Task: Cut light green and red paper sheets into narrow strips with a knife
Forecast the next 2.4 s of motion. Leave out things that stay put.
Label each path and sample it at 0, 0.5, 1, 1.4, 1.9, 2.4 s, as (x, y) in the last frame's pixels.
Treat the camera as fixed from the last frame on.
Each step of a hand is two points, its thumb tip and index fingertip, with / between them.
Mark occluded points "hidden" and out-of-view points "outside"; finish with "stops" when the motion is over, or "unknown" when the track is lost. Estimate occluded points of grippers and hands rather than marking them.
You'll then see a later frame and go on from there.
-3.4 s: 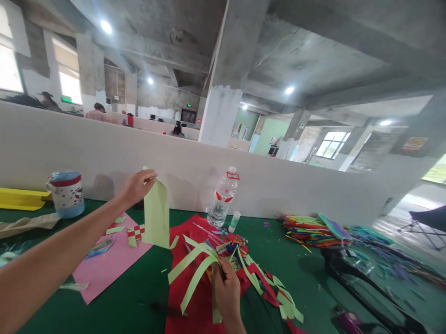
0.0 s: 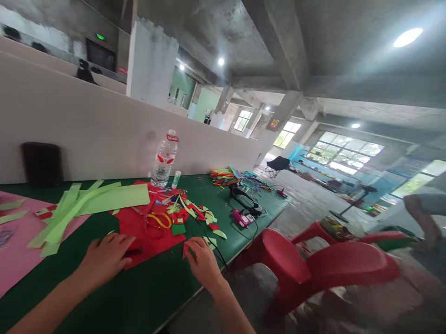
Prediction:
small red and green woven paper piece: (46, 213) (46, 213) (46, 213) (52, 207) (38, 205) (3, 209)
slim dark knife: (131, 253) (119, 259) (104, 261) stops
left hand: (127, 257)/(130, 240) (118, 266)/(114, 255) (91, 219)/(83, 210) (71, 210)/(61, 205) (43, 202)/(31, 198) unknown
right hand: (188, 252)/(180, 247) (143, 257)/(135, 249) (134, 268)/(128, 255) (135, 268)/(129, 255) (139, 264)/(131, 254) (142, 258)/(132, 252)

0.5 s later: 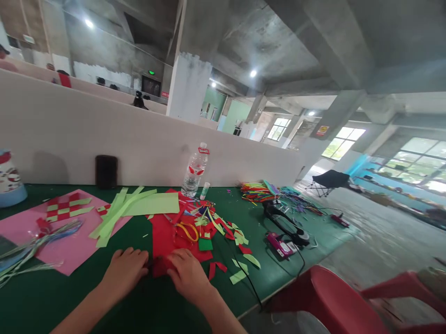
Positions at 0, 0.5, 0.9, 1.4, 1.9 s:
small red and green woven paper piece: (103, 212) (103, 212) (107, 207) (99, 204) (79, 205)
slim dark knife: (148, 265) (136, 265) stops
left hand: (147, 272)/(145, 260) (131, 222)/(126, 212) (118, 211)/(112, 205) (102, 202)/(95, 198) unknown
right hand: (169, 269)/(163, 258) (160, 278)/(156, 263) (160, 279)/(157, 263) (165, 275)/(159, 263) (168, 269)/(159, 260)

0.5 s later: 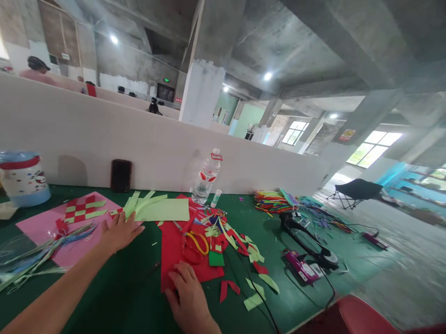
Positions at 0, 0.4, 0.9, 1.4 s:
small red and green woven paper piece: (116, 213) (118, 212) (111, 209) (93, 209)
left hand: (141, 228)/(137, 218) (129, 216)/(124, 210) (115, 206)/(109, 201) unknown
right hand: (167, 293)/(164, 276) (167, 294)/(164, 275) (172, 290)/(166, 275) (175, 283)/(167, 273)

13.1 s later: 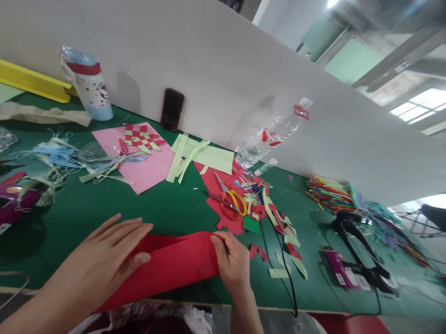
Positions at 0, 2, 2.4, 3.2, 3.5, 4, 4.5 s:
red paper sheet: (164, 266) (158, 249) (150, 261) (152, 274) (151, 271) (156, 263) (154, 261)
left hand: (145, 256)/(147, 230) (151, 223)/(148, 234) (131, 238)/(135, 245) (135, 250)/(138, 263) (137, 246)/(137, 261) (125, 255)/(145, 237) (146, 292)/(160, 254)
right hand: (216, 233)/(209, 239) (177, 242)/(173, 231) (215, 229)/(213, 225) (211, 232)/(207, 235) stops

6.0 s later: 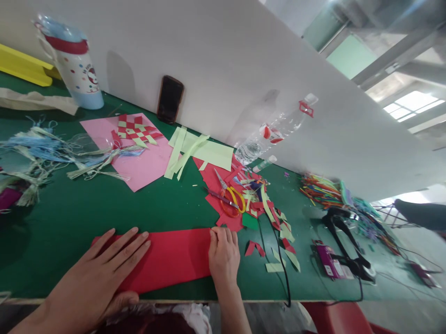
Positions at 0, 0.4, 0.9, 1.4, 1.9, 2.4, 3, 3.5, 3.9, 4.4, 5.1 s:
red paper sheet: (157, 261) (155, 262) (156, 261) (157, 260) (157, 259) (158, 259) (158, 255) (166, 253) (174, 256) (180, 252) (176, 251)
left hand: (142, 290)/(152, 244) (122, 272)/(135, 243) (104, 277)/(119, 251) (108, 275)/(119, 246) (114, 284)/(121, 251) (108, 281)/(121, 250) (104, 242)/(117, 229) (116, 230)/(121, 220) (127, 228)/(127, 229) stops
right hand: (214, 230)/(210, 232) (215, 229)/(210, 232) (214, 229)/(210, 232) (215, 229)/(211, 232) (215, 229)/(212, 231) (215, 229)/(211, 231) (219, 231)/(214, 233) (233, 242)/(229, 241) (244, 250)/(240, 248) (246, 245)/(243, 243) (242, 240)/(238, 239)

